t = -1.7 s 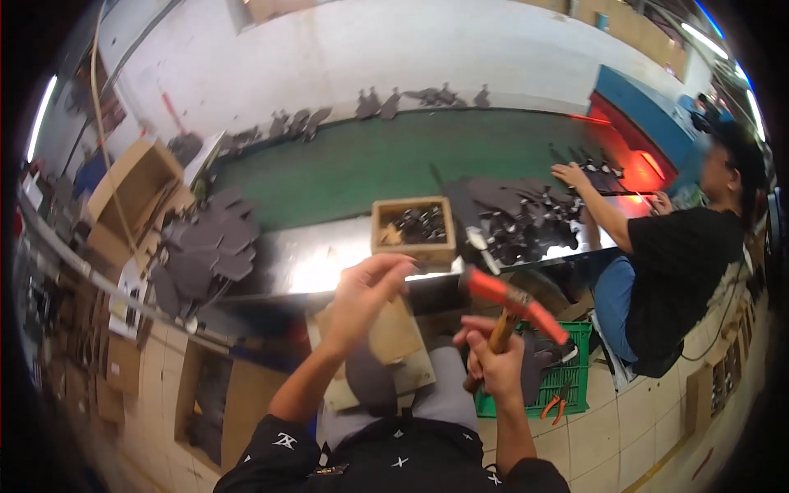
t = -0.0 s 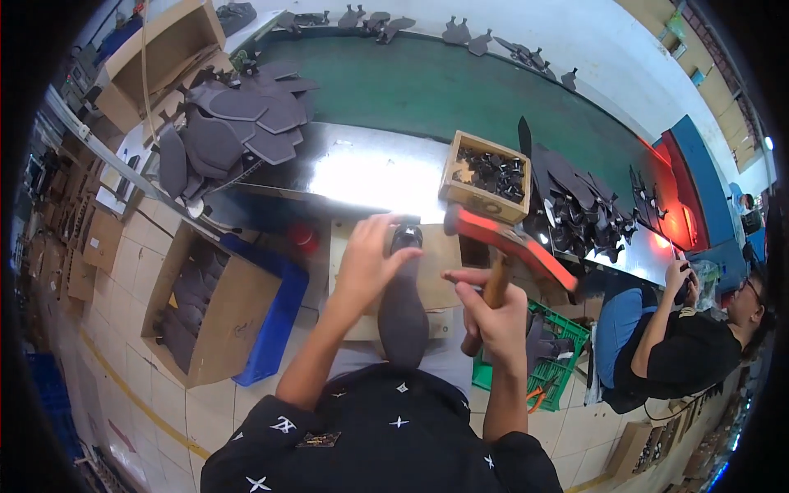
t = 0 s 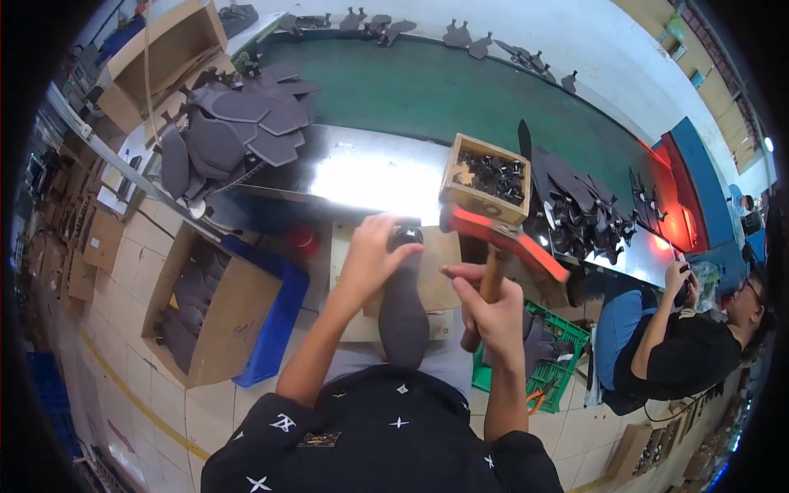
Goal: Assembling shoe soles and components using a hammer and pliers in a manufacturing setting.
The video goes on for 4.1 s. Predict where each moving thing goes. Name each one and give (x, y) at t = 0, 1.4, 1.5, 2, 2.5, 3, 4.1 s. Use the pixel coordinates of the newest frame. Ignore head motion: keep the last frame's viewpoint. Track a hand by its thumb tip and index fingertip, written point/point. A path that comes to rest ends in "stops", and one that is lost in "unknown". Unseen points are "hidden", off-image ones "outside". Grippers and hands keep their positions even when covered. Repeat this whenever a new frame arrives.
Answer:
red-headed hammer with wooden handle: (497, 264) (445, 276) (453, 283) (458, 275) (488, 285) (429, 302) (429, 302)
dark grey heeled shoe sole: (403, 302) (417, 320) (417, 323) (417, 321) (422, 346) (393, 438) (429, 428)
small black heel tip: (445, 270) hidden hidden hidden (431, 303) (427, 395) hidden
left hand: (418, 246)/(409, 223) (415, 267)/(419, 251) (416, 270)/(419, 256) (419, 273)/(396, 204) (424, 322)/(420, 312) (418, 413)/(401, 415) (439, 389)/(435, 384)
right hand: (456, 284)/(451, 273) (448, 311)/(453, 279) (448, 317)/(455, 284) (460, 303)/(465, 275) (490, 308)/(499, 276) (434, 403)/(415, 376) (448, 372)/(437, 347)

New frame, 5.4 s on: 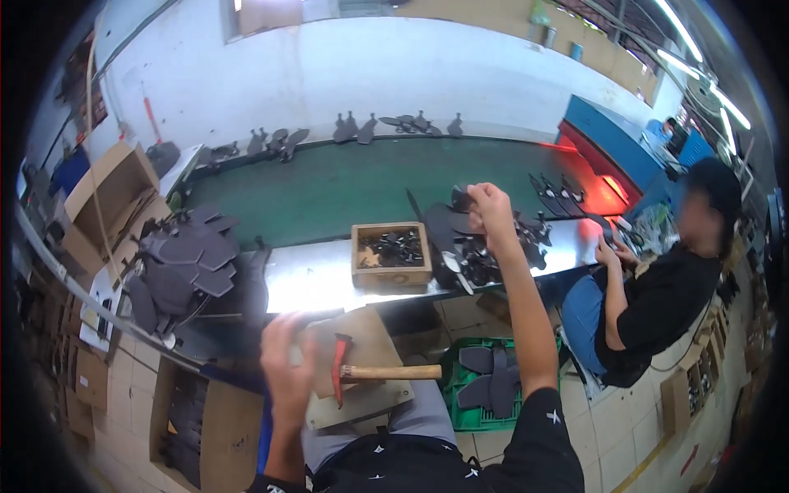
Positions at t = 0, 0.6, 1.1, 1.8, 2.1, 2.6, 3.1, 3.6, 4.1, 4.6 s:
red-headed hammer with wooden handle: (367, 372) (405, 373) (511, 414) (483, 391) (480, 415) (539, 449) (541, 441) (512, 406) (518, 337) (470, 356)
dark grey heeled shoe sole: (255, 286) (255, 286) (255, 286) (264, 279) (275, 269) (491, 233) (485, 226) stops
dark grey heeled shoe sole: (451, 222) (318, 412) (353, 389) stops
small black heel tip: hidden hidden hidden hidden hidden hidden hidden hidden (427, 307) (398, 375)
left hand: (308, 336)/(300, 315) (301, 377)/(278, 344) (379, 257)/(379, 252) (288, 270)/(269, 265) (286, 240)/(263, 238) (521, 280)/(507, 249) (472, 245)/(469, 235) (387, 257)/(384, 252) (418, 308)/(419, 302) (383, 398)/(382, 384)
right hand: (468, 190)/(471, 194) (440, 385)/(428, 350) (485, 421)/(478, 419) (460, 400)/(455, 400) (466, 412)/(462, 409) (523, 444)/(516, 443) (527, 437)/(521, 436) (492, 404)/(487, 401) (476, 341)/(469, 327) (407, 391)/(409, 368)

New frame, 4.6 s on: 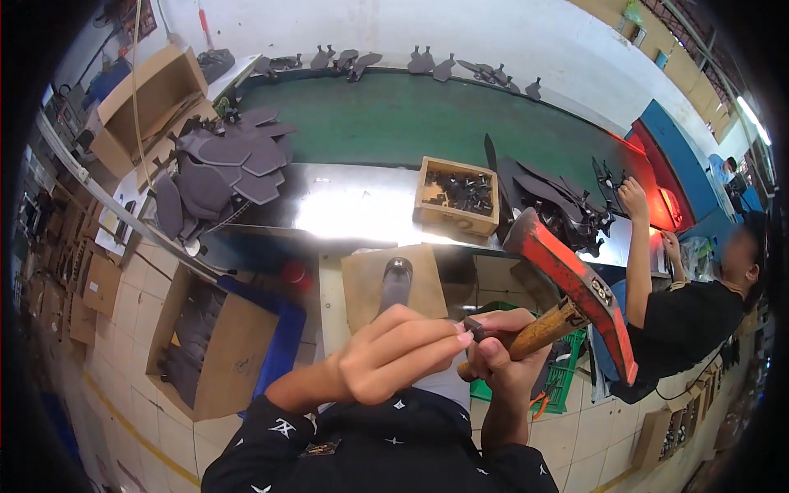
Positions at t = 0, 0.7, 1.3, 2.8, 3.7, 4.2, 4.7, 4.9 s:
red-headed hammer with wooden handle: (552, 323) (422, 257) (401, 273) (451, 300) (395, 314) stops
dark grey heeled shoe sole: (394, 293) (387, 334) (389, 341) (390, 340) (345, 429) (326, 327) (319, 192) (318, 210)
dark grey heeled shoe sole: hidden hidden hidden hidden hidden hidden (575, 192) (570, 174)
small black heel tip: (472, 328) (400, 272) hidden hidden (356, 384) (327, 282) (318, 169) (317, 164)
left hand: (447, 352)/(460, 336) (399, 284)/(396, 267) (392, 285)/(390, 268) (388, 304)/(389, 286) (378, 433)/(392, 436) (347, 306)/(361, 306) (344, 229)/(337, 195) (347, 225)/(332, 183)
right hand: (477, 348)/(482, 322) (413, 275)/(414, 264) (412, 284)/(404, 270) (445, 333)/(446, 319) (397, 428)/(390, 406) (419, 311)/(415, 285) (584, 221)/(592, 221) (591, 197)/(598, 187)

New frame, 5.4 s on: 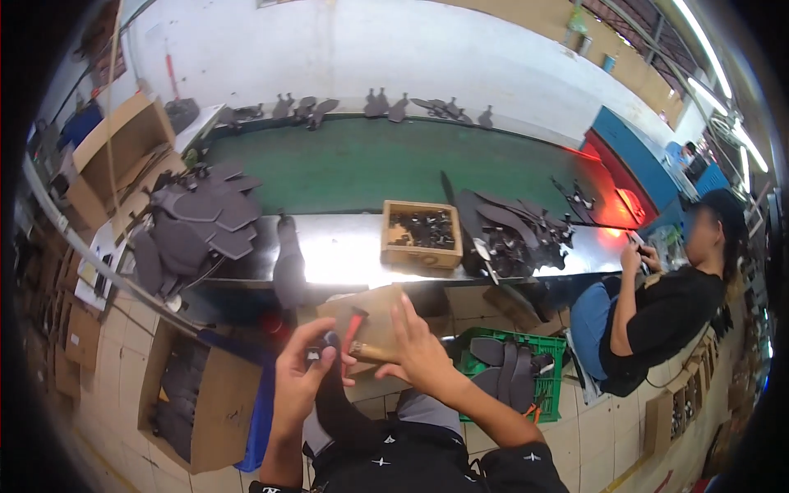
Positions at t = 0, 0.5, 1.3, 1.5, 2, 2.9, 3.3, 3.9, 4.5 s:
red-headed hammer with wooden handle: (367, 351) (504, 405) (531, 336) (521, 347) (400, 277) (405, 310) (417, 315) (449, 318) (382, 350)
dark grey heeled shoe sole: (337, 397) (389, 349) (389, 349) (389, 349) (379, 353) (385, 367) (387, 369) (389, 369) (373, 474)
small black heel tip: hidden hidden (437, 325) (441, 360) (383, 286) (380, 307) (381, 307) (383, 328) (405, 435)
left hand: (336, 354)/(327, 320) (379, 265)/(365, 236) (442, 326)/(463, 321) (425, 375)/(446, 363) (379, 300)/(373, 288) (375, 319)/(376, 306) (372, 324)/(366, 292) (372, 347)/(376, 333) (393, 452)/(398, 457)
right hand: (382, 361)/(390, 308) (470, 413)/(473, 401) (494, 344)/(488, 327) (460, 369)/(458, 346) (392, 295)/(388, 286) (411, 340)/(412, 320) (423, 350)/(422, 323) (438, 351)/(439, 324) (401, 448)/(400, 428)

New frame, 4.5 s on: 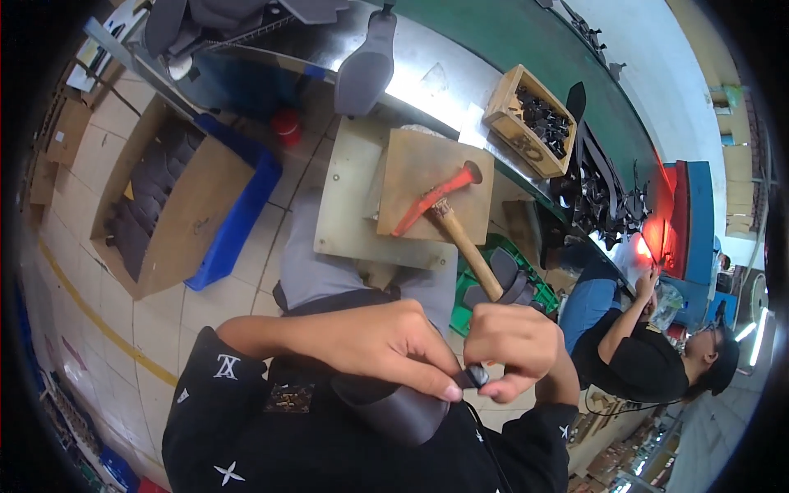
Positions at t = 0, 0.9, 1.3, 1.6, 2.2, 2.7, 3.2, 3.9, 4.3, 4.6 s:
red-headed hammer with wooden handle: (452, 226) (452, 226) (452, 226) (491, 285) (513, 300) (618, 304) (612, 296) (572, 223) (559, 225) (552, 197)
dark grey heeled shoe sole: (407, 407) (407, 59) stops
dark grey heeled shoe sole: hidden (630, 179) (479, 144) (463, 241) (449, 192) (449, 192) (449, 192) (449, 192) (449, 192) (434, 215)
small black heel tip: (476, 375) (428, 11) stops
small black heel tip: hidden hidden hidden hidden hidden (580, 266) (540, 283) (518, 232) (495, 241) (493, 188)
left hand: (455, 394)/(440, 389) (448, 87)/(451, 11) (486, 177)/(468, 65) (479, 165)/(472, 79) (494, 92)/(493, 89) (582, 267)/(586, 252) (533, 286)/(550, 244) (501, 259)/(522, 240) (489, 259)/(489, 243) (459, 167)/(450, 129)
right hand: (473, 396)/(469, 360) (637, 194)/(630, 205) (466, 231)/(543, 200) (478, 308)/(493, 288) (493, 301)/(491, 293) (582, 300)/(583, 254) (534, 303)/(542, 284) (520, 230)/(509, 227) (504, 257)/(494, 241) (502, 204)/(499, 193)

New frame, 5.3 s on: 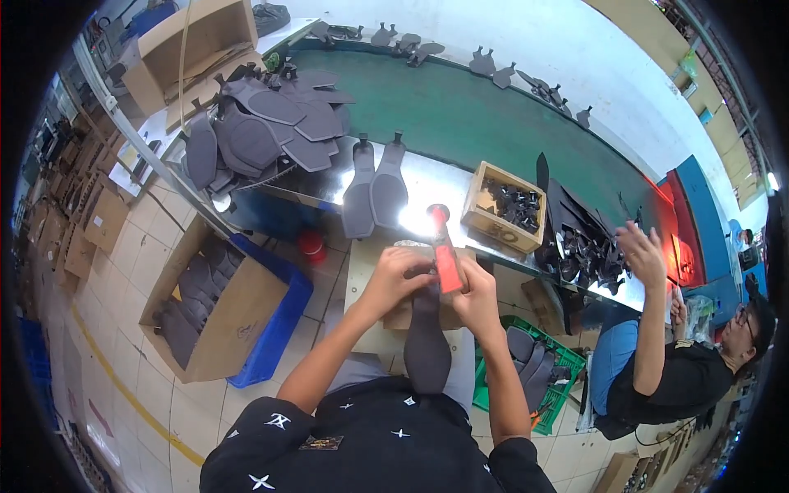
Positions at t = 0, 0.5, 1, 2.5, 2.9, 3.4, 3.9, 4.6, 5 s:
red-headed hammer with wooden handle: (449, 263) (459, 254) (438, 269) (479, 285) (443, 310) (443, 310) (443, 310) (460, 338) (529, 406)
dark grey heeled shoe sole: (427, 333) (427, 329) (427, 335) (419, 380) (412, 428) (465, 367) (404, 197) stops
dark grey heeled shoe sole: hidden (573, 214) (573, 214) (573, 214) (573, 214) (573, 214) (586, 216) (401, 314) (405, 311)
small black heel tip: (434, 269) (436, 264) hidden (439, 336) (448, 378) hidden hidden hidden hidden
left hand: (431, 278)/(429, 265) (432, 279)/(430, 262) (432, 280)/(431, 263) (429, 354)/(427, 342) (445, 392)/(446, 414) (454, 399)/(463, 363) (405, 200)/(383, 157) (439, 267)/(440, 248) (492, 194)/(492, 185)
right hand: (449, 282)/(447, 265) (447, 277)/(446, 261) (450, 281)/(445, 265) (485, 308)/(488, 282) (472, 382)/(429, 371) (515, 318)/(518, 300) (596, 226)/(596, 230) (486, 362)/(492, 344) (516, 402)/(510, 400)

